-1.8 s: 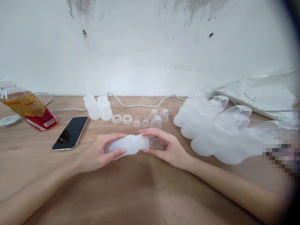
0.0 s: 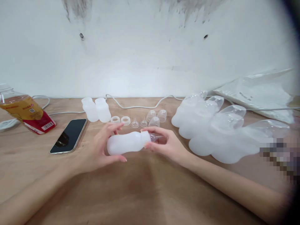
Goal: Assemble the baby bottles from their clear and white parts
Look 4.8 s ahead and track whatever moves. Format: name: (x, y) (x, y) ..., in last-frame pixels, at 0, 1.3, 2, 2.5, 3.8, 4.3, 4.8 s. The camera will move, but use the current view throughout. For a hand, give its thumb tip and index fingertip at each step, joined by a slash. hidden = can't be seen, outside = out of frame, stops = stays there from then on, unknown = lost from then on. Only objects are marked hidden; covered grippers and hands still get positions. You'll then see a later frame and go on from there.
white baby bottle body: (125, 143) (124, 142) (114, 131) (114, 131) (122, 153) (134, 152) (168, 136)
screw ring with clear nipple: (148, 139) (145, 140) (130, 119) (126, 118) (139, 142) (150, 138) (176, 120)
clear dome cap: (154, 122) (154, 122) (153, 127) (146, 128) (146, 138) (159, 135) (180, 116)
left hand: (120, 150)/(125, 128) (120, 145)/(124, 134) (118, 137)/(114, 128) (116, 138)/(112, 132) (125, 160)/(122, 151) (136, 163)/(134, 150) (133, 160)/(138, 151)
right hand: (144, 146)/(140, 134) (140, 145)/(138, 132) (154, 127)/(152, 119) (154, 125)/(148, 124) (148, 145)/(141, 131) (159, 145)/(147, 128) (176, 118)/(169, 113)

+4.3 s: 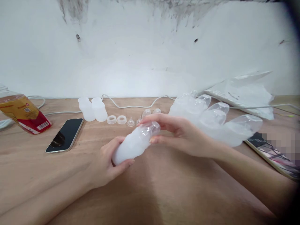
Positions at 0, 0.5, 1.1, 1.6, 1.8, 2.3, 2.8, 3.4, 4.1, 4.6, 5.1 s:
white baby bottle body: (129, 148) (159, 130) (167, 118) (165, 118) (166, 118) stops
screw ring with clear nipple: (144, 134) (166, 116) hidden hidden hidden hidden hidden (174, 105) stops
clear dome cap: (151, 129) (170, 112) hidden hidden hidden hidden hidden (176, 101) stops
white screw ring: (122, 119) (122, 119) (122, 119) (122, 119) (122, 119) (122, 119) (122, 119) (122, 119) (122, 119) (120, 121) (121, 137)
clear silicone nipple: (131, 122) (131, 122) (131, 122) (131, 122) (131, 122) (131, 122) (131, 122) (131, 122) (129, 123) (126, 127) (137, 140)
clear dome cap: (157, 112) (157, 112) (157, 112) (157, 114) (156, 115) (151, 117) stops
clear dome cap: (146, 114) (146, 114) (146, 114) (146, 115) (146, 116) (145, 117) (140, 116) stops
left hand: (131, 158)/(130, 146) (128, 155)/(133, 147) (127, 155)/(134, 150) (159, 114)/(162, 108) (157, 117)/(160, 110) (153, 120)/(156, 111) (140, 118)/(143, 106) (117, 169)/(126, 146) (120, 122)/(120, 114) (120, 124)/(122, 117) (123, 143)/(121, 132)
right hand: (151, 138)/(140, 123) (167, 114)/(161, 110) (174, 105)/(173, 95) (172, 107)/(170, 100) (175, 106)/(173, 99) (175, 106)/(170, 99) (149, 127)/(146, 108) unknown

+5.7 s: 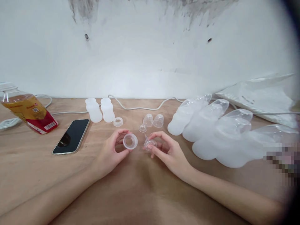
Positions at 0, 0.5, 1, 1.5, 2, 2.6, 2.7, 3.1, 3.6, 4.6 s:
white screw ring: (130, 141) (136, 150) (134, 141) (138, 146) (138, 147) (141, 139) (142, 139) (142, 146) (142, 148) (140, 145)
clear silicone nipple: (150, 144) (142, 151) (140, 141) (140, 147) (140, 146) (142, 143) (143, 143) (143, 150) (144, 152) (140, 147)
left hand: (132, 148)/(130, 133) (135, 154)/(141, 142) (138, 148)/(138, 135) (137, 153)/(141, 138) (138, 154)/(143, 139) (140, 139)/(139, 135) (140, 140)/(139, 138) (139, 146)/(138, 149) (139, 148)/(139, 150) (136, 148)/(141, 139)
right hand: (149, 146)/(150, 141) (143, 156)/(139, 149) (140, 145)/(138, 144) (141, 145)/(138, 142) (138, 144)/(134, 141) (143, 140)/(137, 138) (144, 140)/(138, 138) (145, 146)/(138, 145) (145, 148)/(140, 146) (145, 149)/(139, 141)

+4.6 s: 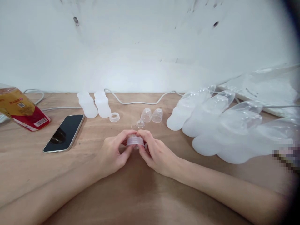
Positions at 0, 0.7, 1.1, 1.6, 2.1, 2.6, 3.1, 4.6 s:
left hand: (132, 144)/(137, 135) (133, 141)/(134, 134) (133, 142)/(135, 138) (134, 141)/(134, 143) (136, 141)/(132, 144) (132, 144)/(130, 140) (129, 144)/(134, 138) (133, 138)/(136, 134)
right hand: (141, 146)/(135, 138) (139, 142)/(141, 136) (140, 143)/(138, 138) (139, 142)/(137, 140) (139, 143)/(138, 142) (138, 148)/(132, 138) (137, 150)/(131, 135) (138, 140)/(130, 136)

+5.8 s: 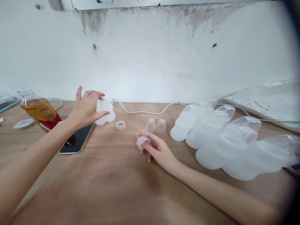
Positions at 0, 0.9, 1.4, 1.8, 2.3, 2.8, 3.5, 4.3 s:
white screw ring: (143, 142) (146, 142) (149, 139) (149, 149) (148, 150) (150, 147) (151, 150) (142, 135)
clear silicone nipple: (142, 139) (147, 139) (152, 136) (156, 146) (155, 148) (157, 145) (158, 152) (149, 131)
white baby bottle body: (107, 111) (130, 150) (131, 151) (129, 157) (130, 155) (134, 150) (133, 151) (128, 142)
left hand: (109, 111)/(105, 96) (133, 158)/(132, 140) (133, 158)/(134, 141) (135, 160)/(137, 149) (136, 163)/(139, 147) (137, 159)/(139, 142) (136, 159)/(139, 143) (133, 148)/(130, 135)
right hand: (143, 143)/(138, 135) (152, 139)/(145, 131) (153, 144)/(152, 125) (150, 161)/(147, 140) (148, 161)/(145, 142) (147, 151)/(148, 138) (150, 158)/(143, 142) (157, 125)/(157, 123)

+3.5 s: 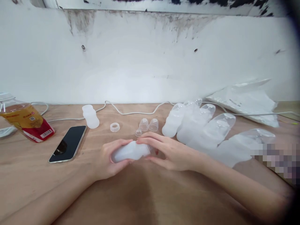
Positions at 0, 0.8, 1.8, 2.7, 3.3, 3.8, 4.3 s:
white screw ring: (146, 149) (137, 135) (134, 137) (139, 141) (145, 148) (147, 158) (185, 130)
clear silicone nipple: (153, 150) (143, 131) (141, 131) (146, 137) (151, 146) (155, 155) hidden
white baby bottle body: (129, 152) (124, 143) (121, 150) (124, 150) (128, 156) (130, 166) (184, 150)
clear dome cap: (153, 125) hidden (148, 143) (156, 138) (154, 146) (157, 155) (187, 123)
left hand: (132, 160)/(134, 143) (128, 149)/(125, 136) (125, 150)/(125, 139) (130, 155)/(127, 146) (133, 162)/(132, 149) (138, 171)/(137, 156) (132, 157)/(134, 141)
right hand: (146, 157)/(138, 143) (150, 124)/(150, 123) (152, 142)/(146, 138) (155, 145)/(154, 131) (153, 157)/(145, 139) (153, 168)/(143, 149) (182, 139)/(181, 124)

